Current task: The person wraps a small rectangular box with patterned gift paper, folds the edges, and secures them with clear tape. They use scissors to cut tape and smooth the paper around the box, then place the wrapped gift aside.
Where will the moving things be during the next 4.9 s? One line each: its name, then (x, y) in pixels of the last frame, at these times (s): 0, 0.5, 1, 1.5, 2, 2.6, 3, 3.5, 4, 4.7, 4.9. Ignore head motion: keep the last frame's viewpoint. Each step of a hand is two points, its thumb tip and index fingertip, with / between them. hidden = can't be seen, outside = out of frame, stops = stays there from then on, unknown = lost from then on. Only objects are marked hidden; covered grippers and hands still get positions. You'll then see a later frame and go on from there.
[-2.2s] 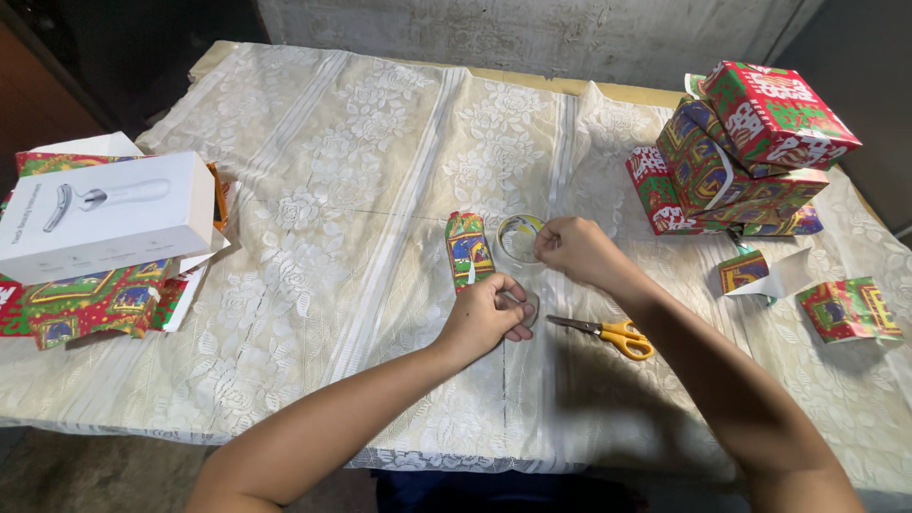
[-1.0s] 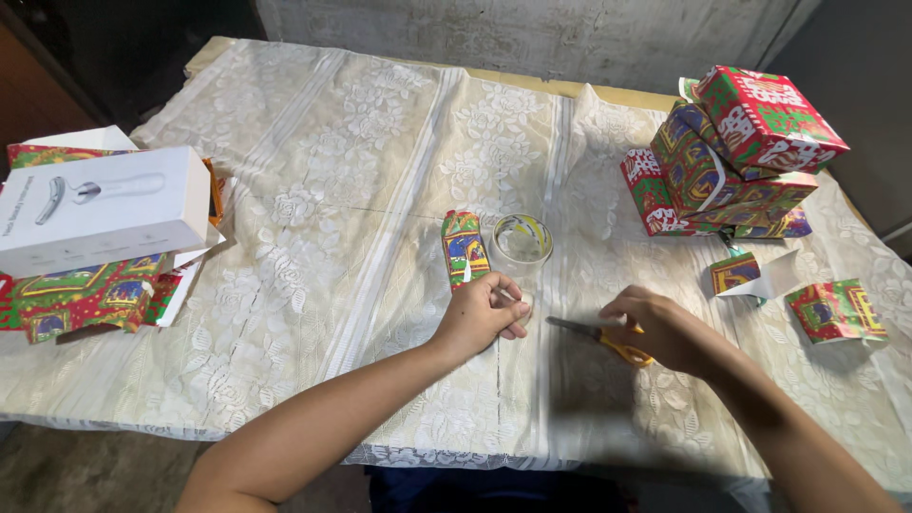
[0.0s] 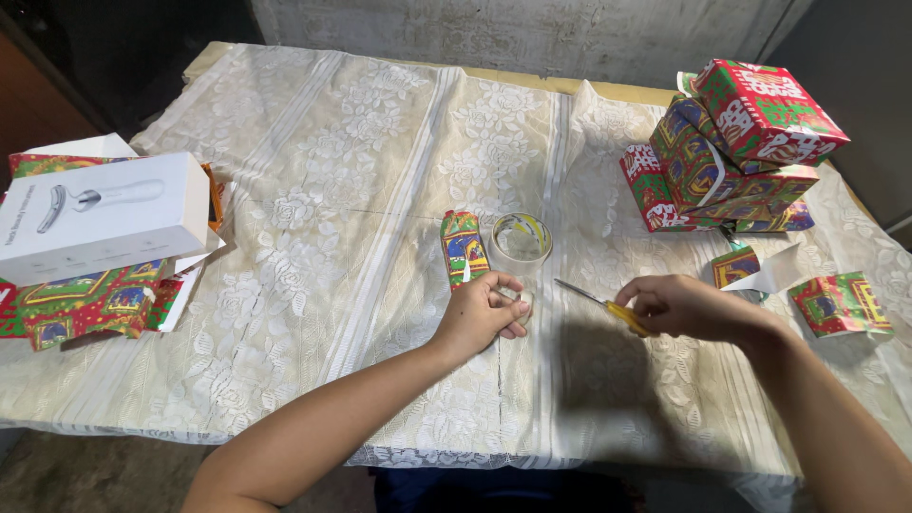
yellow-handled scissors: (610, 306) (582, 296) (582, 303) (639, 298) stops
small clear tape roll: (512, 306) (515, 304) (516, 301) (514, 272) (497, 251) (508, 253) (507, 250) (513, 267) (515, 268) stops
left hand: (525, 305)/(520, 291) (525, 305)/(521, 292) (527, 314)/(522, 296) (509, 289)/(501, 263) (491, 270)/(481, 243) (503, 274)/(493, 245) (504, 276)/(493, 245) (512, 291)/(503, 258) (515, 291)/(507, 264) (515, 298)/(511, 268) (516, 297)/(513, 269)
right hand: (638, 324)/(619, 311) (604, 311)/(592, 308) (610, 307)/(595, 305) (588, 278)/(580, 259) (552, 265)/(550, 249) (546, 245)/(533, 226) (521, 268)/(519, 236) (526, 283)/(530, 248) (529, 285)/(538, 256) (530, 294)/(539, 264) (532, 294)/(541, 270)

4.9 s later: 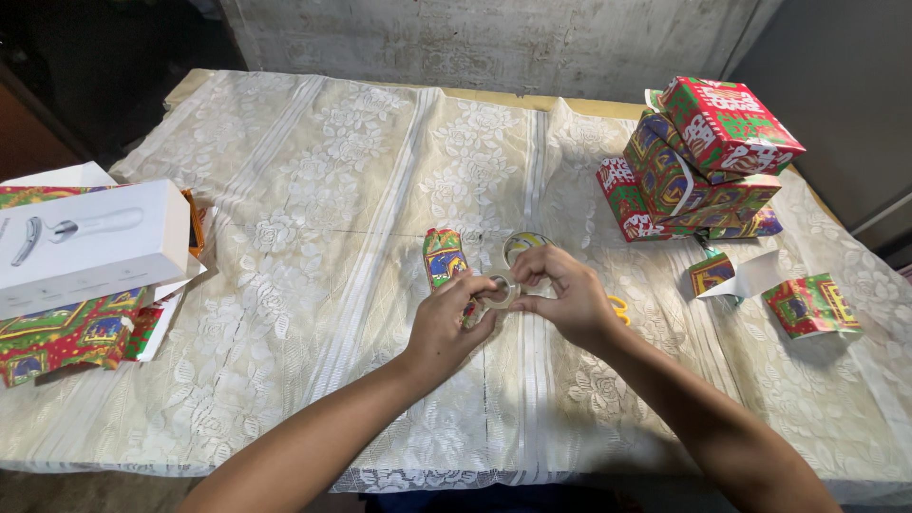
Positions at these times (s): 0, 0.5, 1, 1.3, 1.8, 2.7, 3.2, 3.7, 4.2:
yellow-handled scissors: (616, 308) (616, 308) (616, 308) (616, 308) (616, 308) (616, 308) (616, 308) (587, 307) (594, 325)
small clear tape roll: (499, 288) (501, 288) (503, 290) (503, 287) (495, 305) stops
left hand: (498, 311)/(493, 284) (499, 312)/(492, 284) (500, 313)/(497, 285) (504, 313)/(497, 282) (505, 311)/(502, 296) stops
right hand: (514, 308)/(522, 283) (515, 308)/(516, 275) (526, 282)/(523, 277) (525, 276)/(527, 272) (535, 256)/(535, 250) (519, 279)/(534, 260) (521, 266)/(533, 226) (606, 319)/(603, 302) (614, 334)/(605, 320)

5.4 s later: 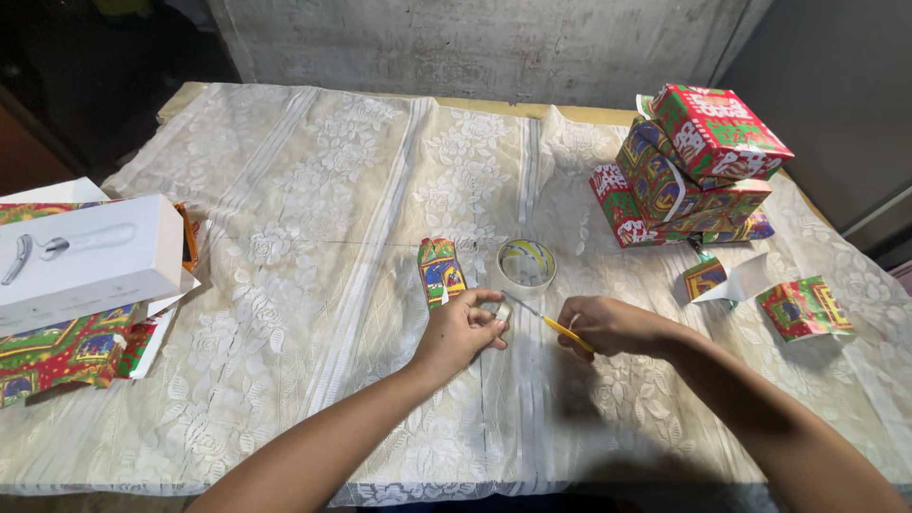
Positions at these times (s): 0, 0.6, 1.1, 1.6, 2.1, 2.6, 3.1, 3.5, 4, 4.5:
yellow-handled scissors: (554, 326) (560, 342) (552, 369) stops
small clear tape roll: (499, 313) (498, 314) (488, 292) (487, 288) (483, 281) (482, 284) (483, 289) stops
left hand: (501, 325)/(500, 301) (494, 323)/(493, 300) (485, 308)/(479, 284) (484, 304)/(475, 278) (485, 304)/(474, 277) (485, 305)/(472, 278) (486, 307)/(475, 279) (487, 307)/(475, 280) (487, 308)/(477, 281) (490, 314)/(480, 283)
right hand: (567, 338)/(567, 341) (579, 347)/(571, 342) (577, 303)/(579, 301) (547, 250)/(549, 249) (501, 262)/(490, 265) (501, 284)/(493, 270) (501, 283)/(500, 277) (502, 286)/(499, 269) (501, 297)/(501, 271) (502, 302)/(503, 285)

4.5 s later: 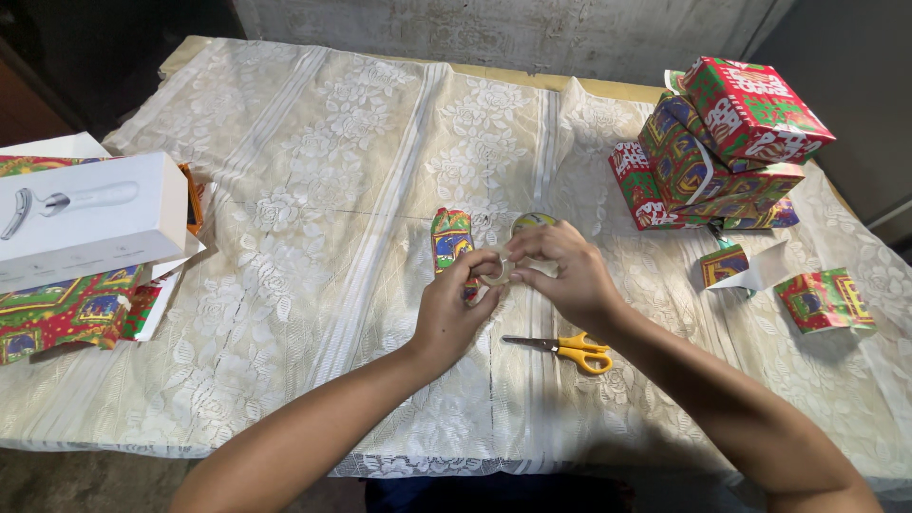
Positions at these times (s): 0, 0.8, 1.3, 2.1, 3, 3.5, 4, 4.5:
small clear tape roll: (493, 268) (499, 269) (501, 271) (504, 274) (503, 281) (508, 292) stops
left hand: (502, 288)/(493, 256) (502, 297)/(500, 272) (505, 298)/(501, 275) (508, 300)/(502, 275) (511, 289)/(501, 268) (519, 305)/(518, 286) stops
right hand: (515, 276)/(517, 259) (522, 284)/(525, 270) (523, 286)/(529, 271) (527, 284)/(529, 273) (528, 257)/(531, 254) (544, 233)/(547, 230) (538, 239)/(543, 236) (525, 256)/(540, 232)

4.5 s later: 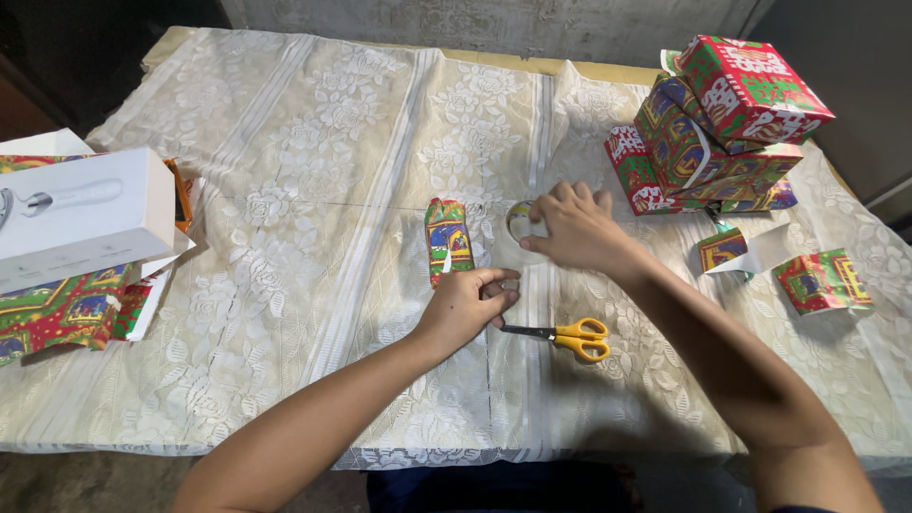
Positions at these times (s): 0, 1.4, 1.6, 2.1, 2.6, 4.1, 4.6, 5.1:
yellow-handled scissors: (561, 336) (580, 298) (565, 293) (561, 293) (560, 317) (549, 368) stops
small clear tape roll: (503, 288) (506, 289) (507, 288) (510, 284) (380, 190) (339, 209) stops
small gift in patterned paper: (449, 245) (449, 245) (449, 245) (449, 245) (449, 245) (462, 263) (502, 245) (514, 272)
left hand: (514, 296)/(516, 280) (514, 298)/(515, 277) (515, 298)/(515, 278) (513, 285)/(515, 265) (397, 186)/(387, 181) (452, 251)/(439, 213) (484, 264)/(476, 227) (496, 288)/(502, 260)
right hand: (522, 248)/(537, 222) (600, 315)/(595, 318) (585, 305)/(581, 310) (589, 301)/(574, 299) (574, 326)/(590, 310) (481, 295)/(487, 274) (516, 272)/(528, 230) (526, 284)/(531, 264)

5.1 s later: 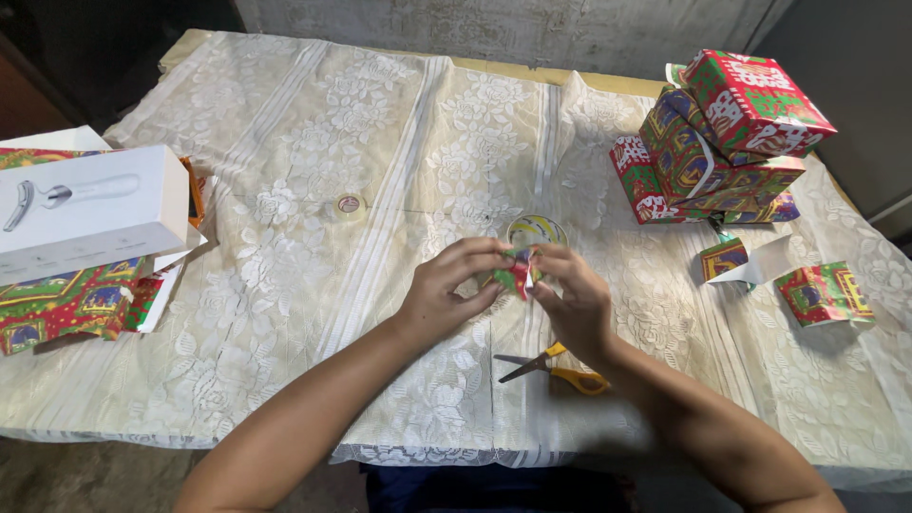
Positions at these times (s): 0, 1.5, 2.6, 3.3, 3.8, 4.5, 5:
small gift in patterned paper: (519, 271) (520, 282) (505, 261) (476, 219) (472, 219) (481, 228) (484, 233)
left hand: (500, 287)/(507, 260) (516, 307)/(526, 290) (515, 315)/(538, 310) (472, 255)/(487, 244) (466, 251)/(485, 236) (473, 258)/(498, 240) (478, 265)/(497, 244)
right hand: (529, 285)/(535, 265) (528, 311)/(536, 296) (529, 303)/(553, 273) (592, 218)/(582, 218) (576, 234)/(573, 241) (570, 238)/(570, 238) (568, 261)/(571, 253)

